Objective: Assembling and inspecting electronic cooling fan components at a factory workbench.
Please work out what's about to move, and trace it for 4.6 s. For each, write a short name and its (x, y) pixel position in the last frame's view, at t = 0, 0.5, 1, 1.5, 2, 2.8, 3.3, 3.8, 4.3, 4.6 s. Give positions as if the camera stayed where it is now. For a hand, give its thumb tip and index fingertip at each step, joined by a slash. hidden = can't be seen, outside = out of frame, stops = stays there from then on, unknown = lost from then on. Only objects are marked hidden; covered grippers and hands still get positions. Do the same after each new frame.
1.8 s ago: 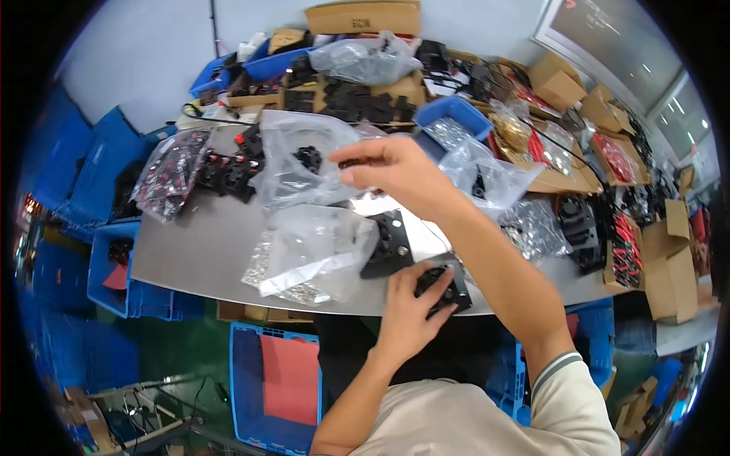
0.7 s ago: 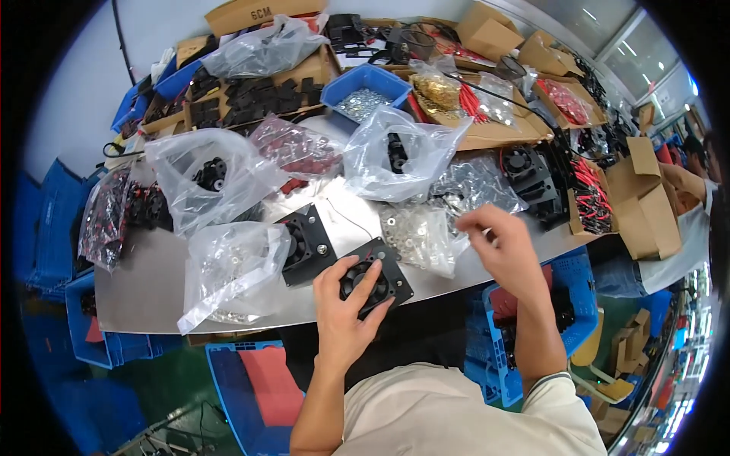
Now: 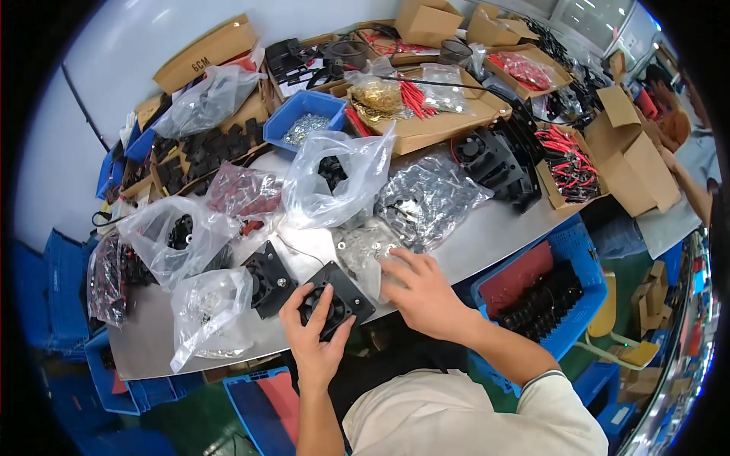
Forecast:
black cooling fan on mounting plate: (335, 301) (337, 294) (336, 296) (335, 297) (337, 296) (337, 297) (339, 295) (338, 294) (348, 302) (334, 279)
left hand: (352, 321)/(331, 289) (351, 317)/(331, 283) (351, 318)/(332, 283) (352, 315)/(332, 283) (352, 319)/(334, 284) (354, 317)/(334, 284) (356, 317)/(339, 283) (361, 314)/(340, 280) (362, 309)/(347, 290) (355, 316)/(339, 283)
right hand: (399, 297)/(387, 286) (392, 246)/(385, 242) (392, 245)/(383, 237) (383, 254)/(373, 248) (388, 244)/(380, 240) (374, 297)/(368, 289) unknown

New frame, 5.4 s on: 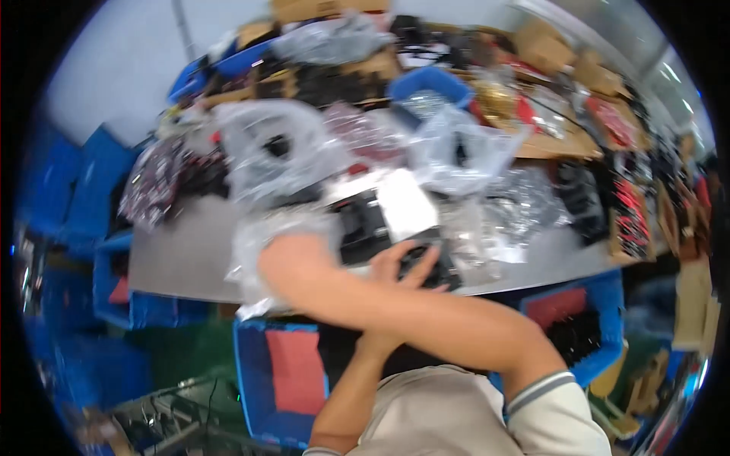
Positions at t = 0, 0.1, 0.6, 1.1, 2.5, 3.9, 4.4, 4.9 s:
black cooling fan on mounting plate: (427, 263) (438, 257) (430, 261) (427, 264) (420, 265) (414, 265) (446, 271) (488, 294)
left hand: (437, 289)/(435, 250) (442, 287)/(445, 249) (437, 286)/(434, 249) (434, 288)/(435, 250) (431, 291)/(433, 251) (407, 285)/(407, 248) (436, 295)/(417, 247) (483, 321)/(484, 287)
right hand: (276, 276)/(281, 271) (291, 261)/(295, 256) (294, 267)/(294, 260) (460, 264)/(450, 249) (450, 282)/(450, 265) (453, 289)/(453, 266) (477, 305)/(474, 271) (492, 321)/(495, 286)

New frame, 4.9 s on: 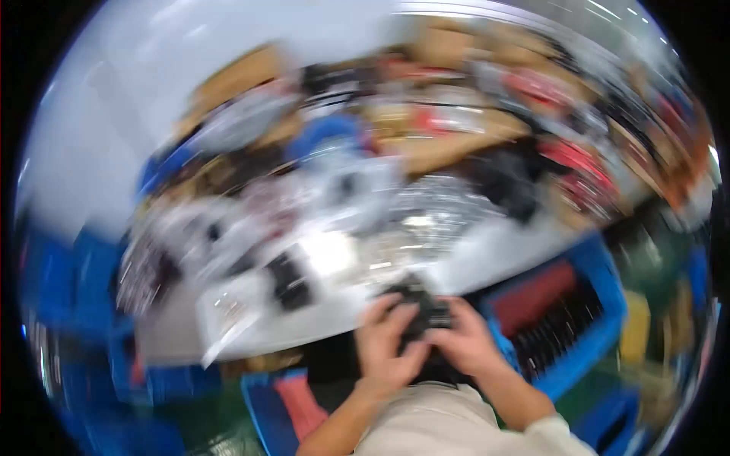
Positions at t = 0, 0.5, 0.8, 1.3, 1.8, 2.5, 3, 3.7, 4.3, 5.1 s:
black cooling fan on mounting plate: (415, 310) (351, 313) (308, 365) (303, 369) (214, 397) (154, 371) (157, 324) (148, 323) (148, 323) (160, 326)
black cooling fan on mounting plate: (289, 280) (289, 280) (289, 280) (289, 280) (302, 287) (331, 191) (188, 299) (186, 287) (184, 301) (185, 303)
left hand: (421, 336)/(403, 306) (370, 341)/(310, 324) (340, 374)/(285, 360) (329, 385)/(282, 364) (242, 405)/(205, 393) (190, 365)/(161, 356) (179, 324)/(159, 317) (201, 292)/(176, 276) (191, 309)/(174, 288) (158, 311)/(142, 295)
right hand: (426, 334)/(426, 299) (400, 285)/(396, 273) (362, 355)/(338, 322) (353, 376)/(328, 327) (323, 282)/(327, 267) (388, 210)/(369, 171) (196, 287)/(195, 274) (329, 311)/(320, 284) (328, 311)/(316, 285) (322, 310)/(313, 285)

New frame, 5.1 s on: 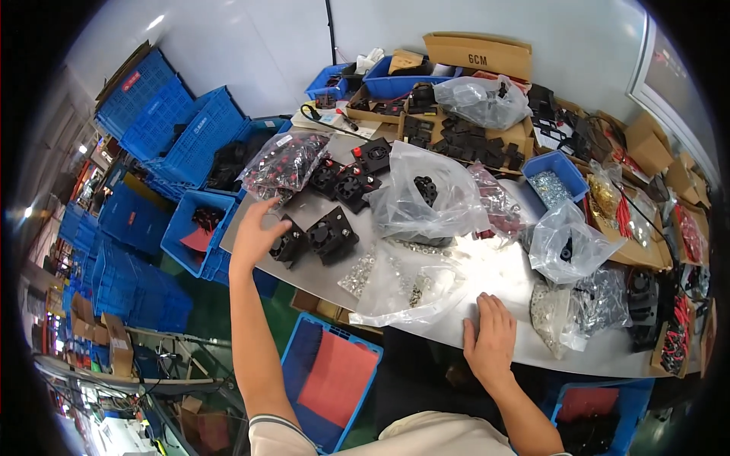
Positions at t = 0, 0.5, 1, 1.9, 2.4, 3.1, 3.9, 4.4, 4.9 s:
black cooling fan on mounting plate: (287, 243) hidden hidden hidden hidden (520, 325) (523, 324) (520, 320) (517, 316)
right hand: (472, 322)/(483, 299) (450, 314)/(461, 295) (527, 333)/(536, 303) (494, 330)/(502, 311) (498, 332)/(506, 315) (515, 352)/(524, 326) (515, 356)/(524, 332) (516, 357)/(525, 333) (551, 366)/(590, 335)

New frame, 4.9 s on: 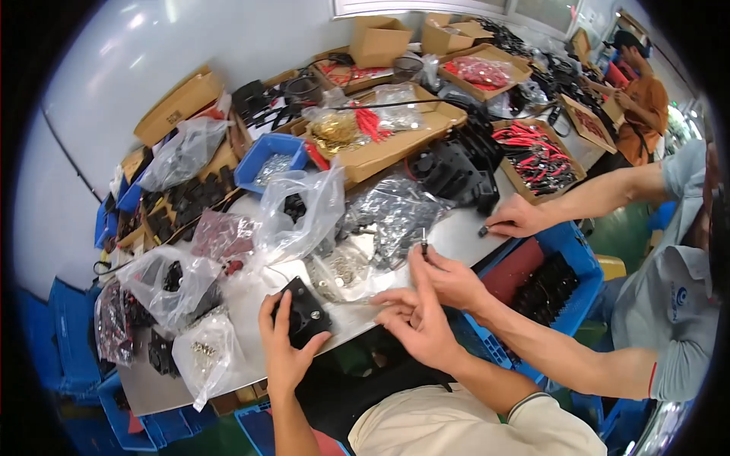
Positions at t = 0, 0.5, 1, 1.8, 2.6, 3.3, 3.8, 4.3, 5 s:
black cooling fan on mounting plate: (300, 312) (302, 311) (289, 329) (283, 313) (282, 316) (284, 318) (299, 317) (140, 364) hidden
left hand: (326, 336)/(288, 294) (322, 335)/(287, 292) (315, 355)/(263, 308) (291, 340)/(278, 323) (286, 339)/(276, 323) (288, 340)/(275, 323) (324, 346)/(264, 294) (167, 377)/(105, 350) (165, 363)/(146, 333)
right hand: (384, 320)/(401, 263) (382, 275)/(425, 239) (334, 344)/(320, 316) (303, 333)/(297, 317) (299, 331)/(290, 315) (300, 323)/(291, 308) (323, 316)/(312, 307) (301, 359)/(280, 336) (315, 364)/(303, 353)

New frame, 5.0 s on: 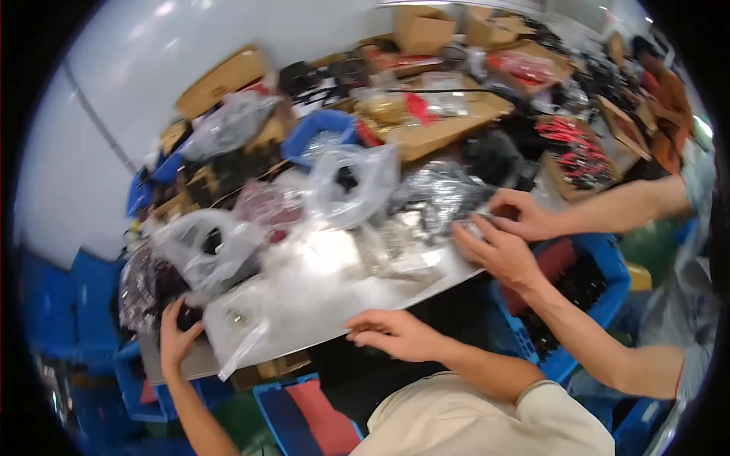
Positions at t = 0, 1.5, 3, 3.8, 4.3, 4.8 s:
black cooling fan on mounting plate: hidden (174, 332) (174, 332) (174, 332) (175, 327) (262, 302)
black cooling fan on mounting plate: (189, 317) (333, 284) (361, 275) (262, 352) (343, 302) hidden
left hand: (200, 325)/(183, 293) (346, 306)/(337, 284) (340, 317)/(320, 288) (293, 375)/(210, 335) (181, 326)/(150, 315) (289, 331)/(233, 260)
right hand: (362, 336)/(350, 324) (360, 297)/(350, 280) (374, 281)/(367, 270) (264, 344)/(253, 327) (344, 335)/(331, 269) (405, 262)/(410, 254)

